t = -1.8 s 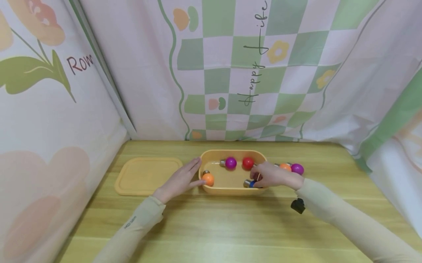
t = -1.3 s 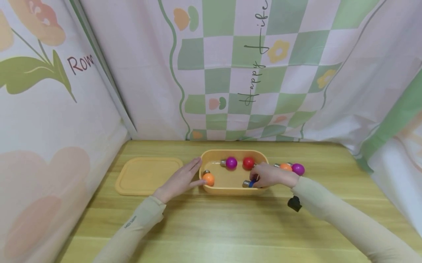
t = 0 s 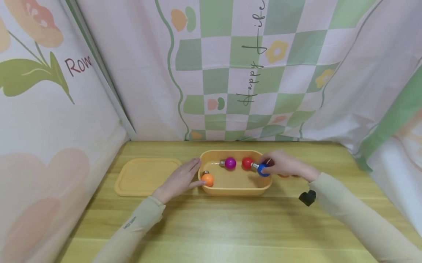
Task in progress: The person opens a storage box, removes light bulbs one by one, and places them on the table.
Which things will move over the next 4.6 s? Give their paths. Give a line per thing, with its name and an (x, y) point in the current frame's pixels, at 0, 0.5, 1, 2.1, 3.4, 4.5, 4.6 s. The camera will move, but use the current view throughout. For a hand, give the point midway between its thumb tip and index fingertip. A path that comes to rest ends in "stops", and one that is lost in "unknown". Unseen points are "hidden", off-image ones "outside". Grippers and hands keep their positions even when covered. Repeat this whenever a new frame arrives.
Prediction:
blue light bulb: (262, 169) (273, 161) (289, 158) (310, 162) (310, 170) stops
right hand: (268, 169) (281, 159) (296, 157) (318, 160) (317, 165) stops

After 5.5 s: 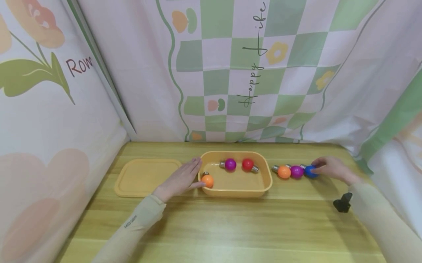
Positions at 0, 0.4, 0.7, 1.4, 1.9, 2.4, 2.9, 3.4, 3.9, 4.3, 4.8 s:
right hand: (321, 168) (319, 168) (318, 168) (318, 167) (319, 164) (308, 158) (287, 156) (266, 158) (258, 162) (257, 165) (260, 167)

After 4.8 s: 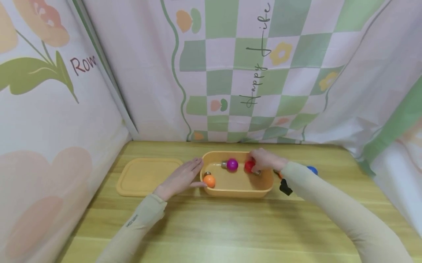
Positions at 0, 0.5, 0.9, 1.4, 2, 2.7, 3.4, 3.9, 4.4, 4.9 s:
red light bulb: (251, 167) (249, 172) (248, 173) (252, 164) (274, 156) (302, 155) (320, 160) (323, 165) (321, 168) (320, 168)
right hand: (262, 167) (258, 172) (258, 174) (259, 167) (279, 157) (308, 155) (329, 158) (333, 164) (331, 167) (332, 167)

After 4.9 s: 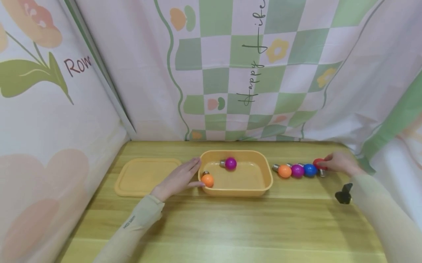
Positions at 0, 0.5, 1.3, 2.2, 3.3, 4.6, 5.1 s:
right hand: (331, 165) (331, 166) (333, 162) (319, 151) (267, 158) (241, 163) (239, 166)

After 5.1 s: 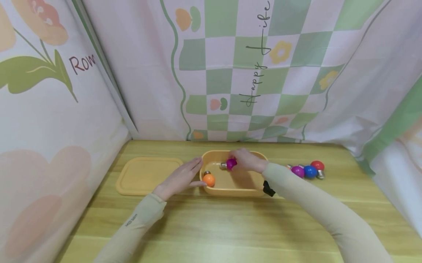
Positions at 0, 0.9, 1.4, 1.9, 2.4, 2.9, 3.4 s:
purple light bulb: (230, 164) (229, 168) (230, 169) (239, 166) (252, 159) (271, 156) (292, 155)
right hand: (240, 166) (241, 168) (243, 170) (248, 168) (260, 162) (278, 156) (299, 157)

